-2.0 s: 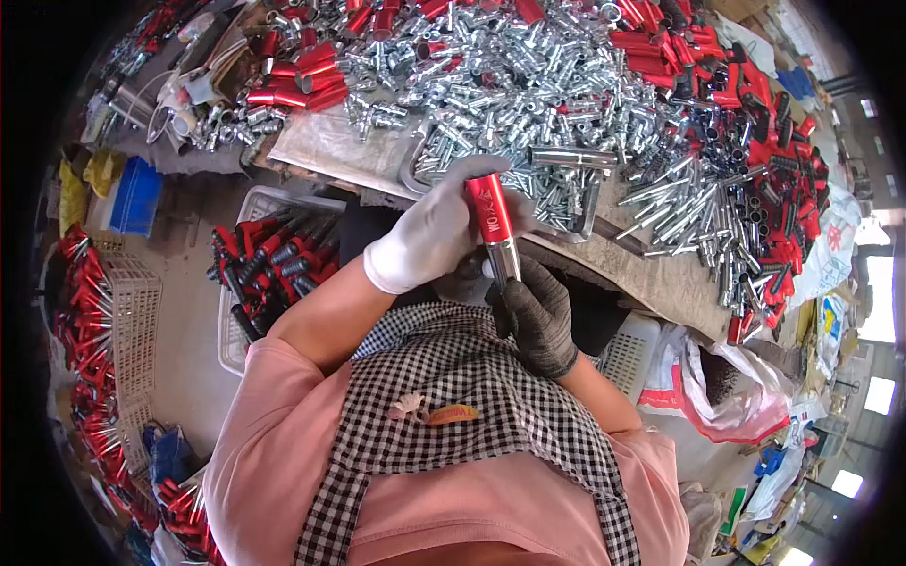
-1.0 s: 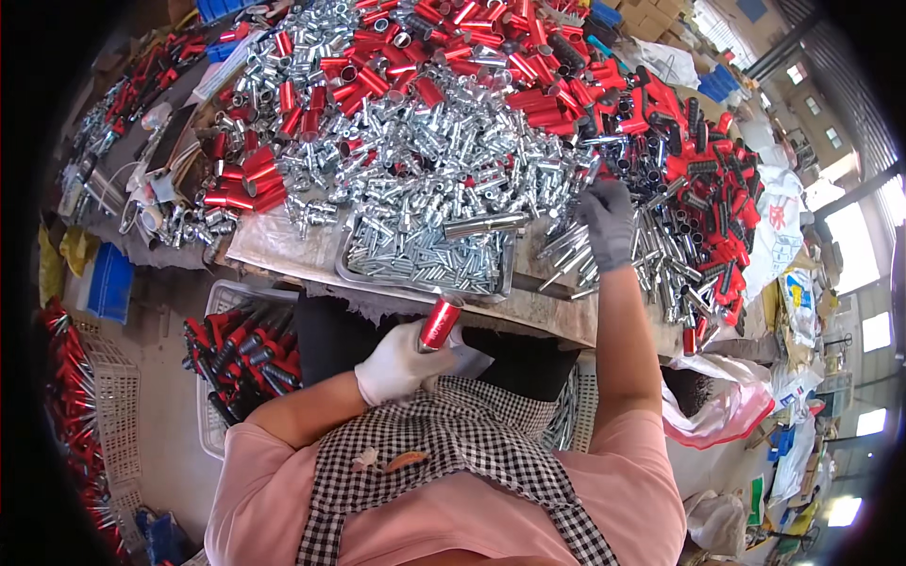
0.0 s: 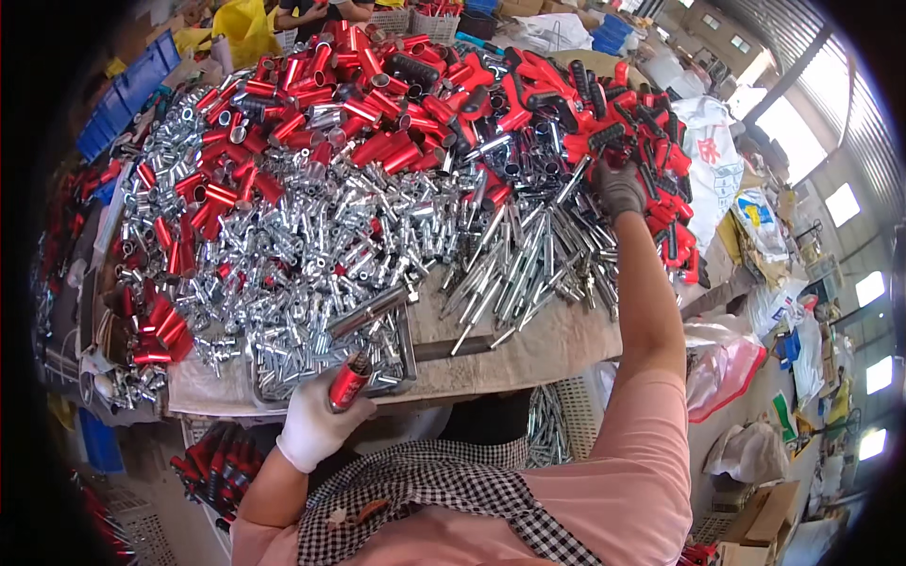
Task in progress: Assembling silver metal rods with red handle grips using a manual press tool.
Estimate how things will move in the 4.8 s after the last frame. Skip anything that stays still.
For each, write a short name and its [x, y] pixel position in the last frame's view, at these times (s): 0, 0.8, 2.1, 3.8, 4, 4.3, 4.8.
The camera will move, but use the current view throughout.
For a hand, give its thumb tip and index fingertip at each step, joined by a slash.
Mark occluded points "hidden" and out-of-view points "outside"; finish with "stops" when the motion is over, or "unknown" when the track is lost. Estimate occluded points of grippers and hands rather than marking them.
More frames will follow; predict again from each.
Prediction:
chrome barrel with red sleeve: [344, 391] [360, 404] [323, 442] [286, 412] [261, 438] [262, 464] [283, 524]
dark coil spring: [364, 357] [412, 379] hidden hidden hidden hidden hidden
red and black pistol-grip handle: [614, 147] [566, 283] [427, 489] [384, 445] [348, 472] [359, 485] [367, 506]
left hand: [372, 405]/[354, 393] [368, 419]/[357, 399] [305, 426]/[301, 421] [240, 399]/[223, 378] [207, 397]/[231, 415] [194, 421]/[206, 454] outside/[281, 552]
right hand: [595, 166]/[630, 166] [573, 277]/[545, 243] [404, 445]/[364, 462] [379, 468]/[348, 438] [356, 463]/[325, 449] [346, 500]/[311, 451] [316, 495]/[295, 493]

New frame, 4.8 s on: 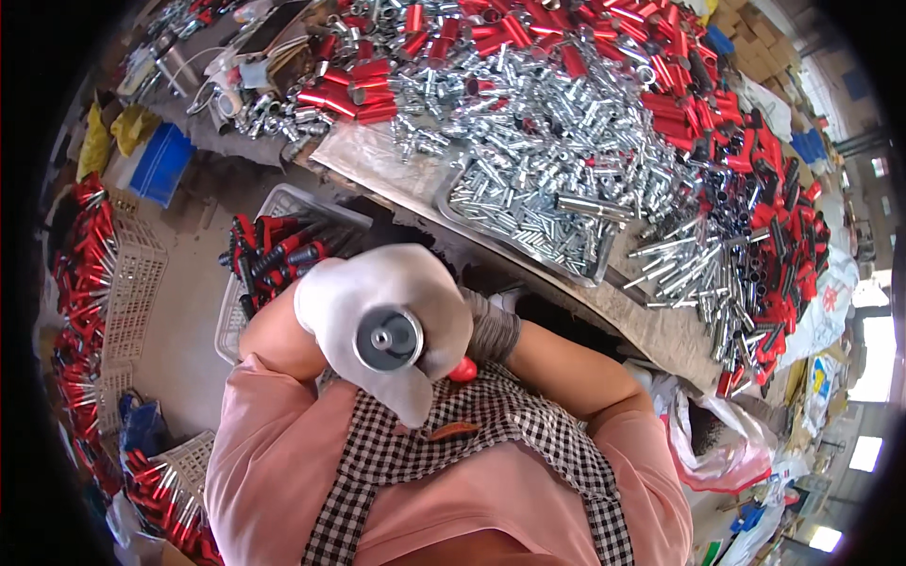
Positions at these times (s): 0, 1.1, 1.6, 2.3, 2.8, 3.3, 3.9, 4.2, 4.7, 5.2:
chrome barrel with red sleeve: [388, 338] [483, 282] [490, 277] [495, 277] [486, 309] [488, 316] [485, 316] [485, 314] [415, 287] [501, 320]
red and black pistol-grip handle: [462, 369] [403, 341] [412, 331] [420, 335] [412, 352] hidden hidden hidden [471, 331] [542, 358]
silver nozzle cap: hidden hidden hidden [686, 177] [517, 308] [521, 312] [518, 311] [515, 312] [369, 241] [472, 293]
left hand: [421, 399]/[427, 361] [495, 312]/[506, 267] [508, 302]/[516, 268] [506, 295]/[512, 272] [504, 335]/[499, 310] [503, 343]/[503, 314] [507, 339]/[503, 310] [503, 343]/[498, 311] [451, 280]/[436, 284] [506, 308]/[519, 315]
right hand: [418, 331]/[388, 319] [513, 293]/[504, 270] [510, 290]/[506, 260] [667, 175]/[674, 163] [514, 324]/[510, 294] [528, 312]/[535, 243] [526, 328]/[524, 264] [518, 335]/[512, 283] [517, 333]/[501, 273] [545, 351]/[531, 341]

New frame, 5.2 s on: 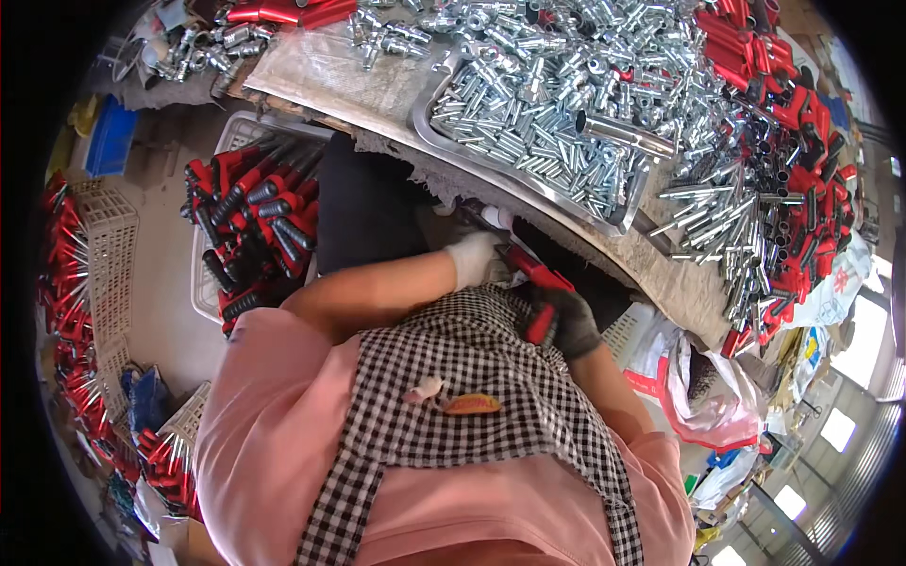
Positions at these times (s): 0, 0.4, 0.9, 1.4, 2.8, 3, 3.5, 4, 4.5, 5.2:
chrome barrel with red sleeve: [503, 248] hidden hidden hidden [278, 214] [245, 209] hidden hidden hidden hidden
red and black pistol-grip handle: [546, 297] [524, 282] hidden hidden [358, 306] [228, 284] hidden hidden hidden hidden
silver nozzle cap: [470, 215] hidden hidden hidden [212, 171] [249, 167] hidden hidden hidden hidden
left hand: [508, 234]/[523, 241] [532, 227]/[544, 233] [507, 228]/[512, 233] [509, 252]/[512, 240] [290, 217]/[300, 218] [252, 242]/[255, 236] [200, 162]/[198, 161] [216, 144]/[199, 136] [391, 155]/[410, 143] [545, 203]/[557, 201]
right hand: [551, 292]/[535, 275] [516, 254]/[516, 246] [509, 206]/[512, 196] [460, 214]/[465, 202] [388, 253]/[355, 270] [419, 269]/[401, 261] [474, 286]/[472, 265] [593, 273]/[599, 246] [664, 195]/[666, 164] [655, 250]/[625, 254]

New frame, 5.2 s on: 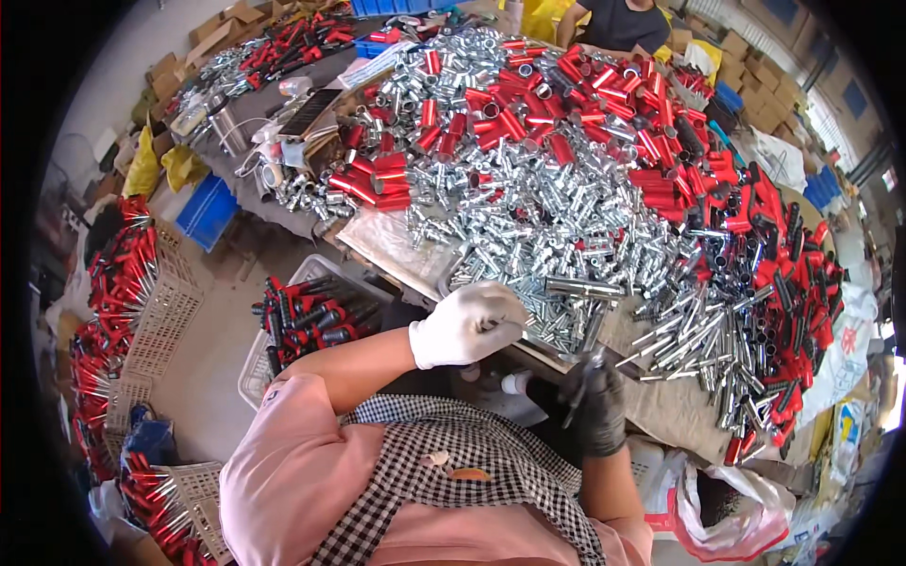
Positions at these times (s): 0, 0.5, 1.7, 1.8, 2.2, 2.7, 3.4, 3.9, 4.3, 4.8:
silver metal rod: [583, 388] [588, 375] [587, 360] [597, 352] [548, 383] [565, 384] [586, 384] [594, 401] [595, 407] [585, 401]
short silver metal sleeve: hidden hidden [470, 121] [497, 195] [531, 343] [526, 377] [571, 347] [570, 373] [567, 380] [567, 381]
small silver fitting: hidden hidden hidden hidden hidden hidden hidden [513, 319] [519, 327] [541, 353]
left hand: [511, 332]/[518, 330] [487, 142]/[480, 141] [474, 129]/[477, 134] [498, 215]/[507, 210] [531, 346]/[541, 303] [533, 399]/[532, 379] [534, 184]/[518, 179] [509, 304]/[529, 300] [515, 329]/[531, 315] [537, 377]/[553, 368]
right hand: [601, 360]/[582, 370] [585, 374]/[568, 381] [580, 374]/[581, 343] [587, 368]/[591, 332] [549, 396]/[552, 370] [517, 403]/[542, 353] [578, 385]/[578, 364] [583, 398]/[594, 380] [582, 412]/[593, 397] [557, 410]/[575, 363]

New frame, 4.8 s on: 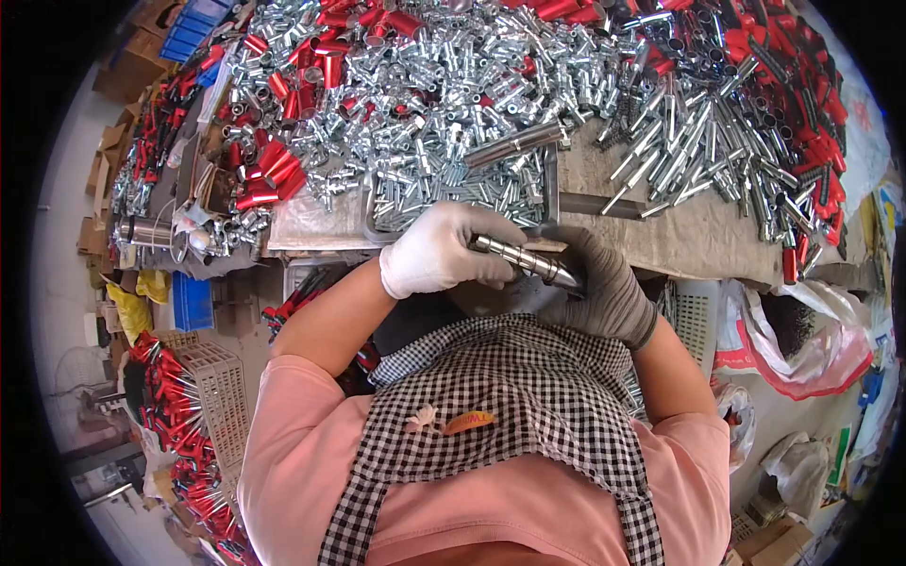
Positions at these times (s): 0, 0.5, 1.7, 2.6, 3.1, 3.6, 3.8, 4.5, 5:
wide chrome tube: [515, 144] hidden [511, 284] [521, 286] [527, 311] [519, 298] [493, 300] [489, 242] [491, 245]
silver metal rod: [572, 282] [615, 265] hidden hidden hidden hidden hidden hidden hidden
short silver metal sleeve: [539, 266] [587, 245] hidden hidden hidden hidden hidden hidden hidden
small silver fitting: [494, 248] [555, 223] hidden hidden hidden hidden hidden hidden hidden
left hand: [502, 279]/[518, 257] [539, 146]/[539, 117] [496, 255]/[501, 246] [500, 283]/[492, 273] [506, 326]/[494, 309] [489, 317]/[487, 309] [476, 324]/[477, 297] [345, 189]/[332, 169] [314, 174]/[314, 172]
right hand: [542, 306]/[539, 240] [589, 278]/[593, 244] [513, 319]/[516, 279] [519, 314]/[519, 271] [509, 330]/[516, 295] [507, 324]/[507, 286] [498, 329]/[497, 287] [519, 301]/[510, 258] [517, 301]/[504, 265]

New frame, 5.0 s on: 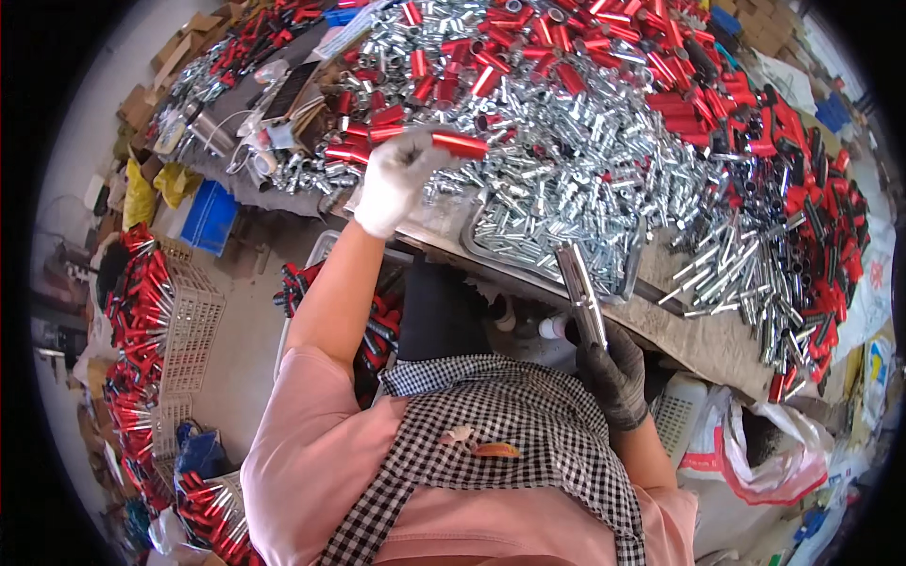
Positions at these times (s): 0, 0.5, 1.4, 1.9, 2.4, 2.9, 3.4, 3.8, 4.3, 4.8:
wide chrome tube: [582, 296] [579, 310] [555, 312] [565, 331] [529, 350] [515, 360] hidden hidden hidden hidden
red metal sleeve: [457, 144] [495, 209] [490, 204] [549, 285] [548, 305] [540, 309] [532, 288] [548, 306] [550, 305] [572, 317]
left hand: [443, 163]/[444, 161] [475, 203]/[503, 205] [487, 220]/[488, 177] [553, 308]/[554, 248] [554, 265]/[576, 277] [542, 348]/[546, 346] [535, 320]/[534, 302] [554, 339]/[548, 308] [554, 331]/[551, 302] [576, 351]/[571, 323]
right hand: [594, 349]/[579, 316] [601, 365]/[573, 333] [581, 366]/[558, 335] [582, 364]/[553, 334] [516, 381]/[495, 353] [592, 343]/[579, 300] [635, 266]/[634, 232] [706, 217]/[711, 203] [724, 240]/[719, 227] [617, 327]/[614, 312]

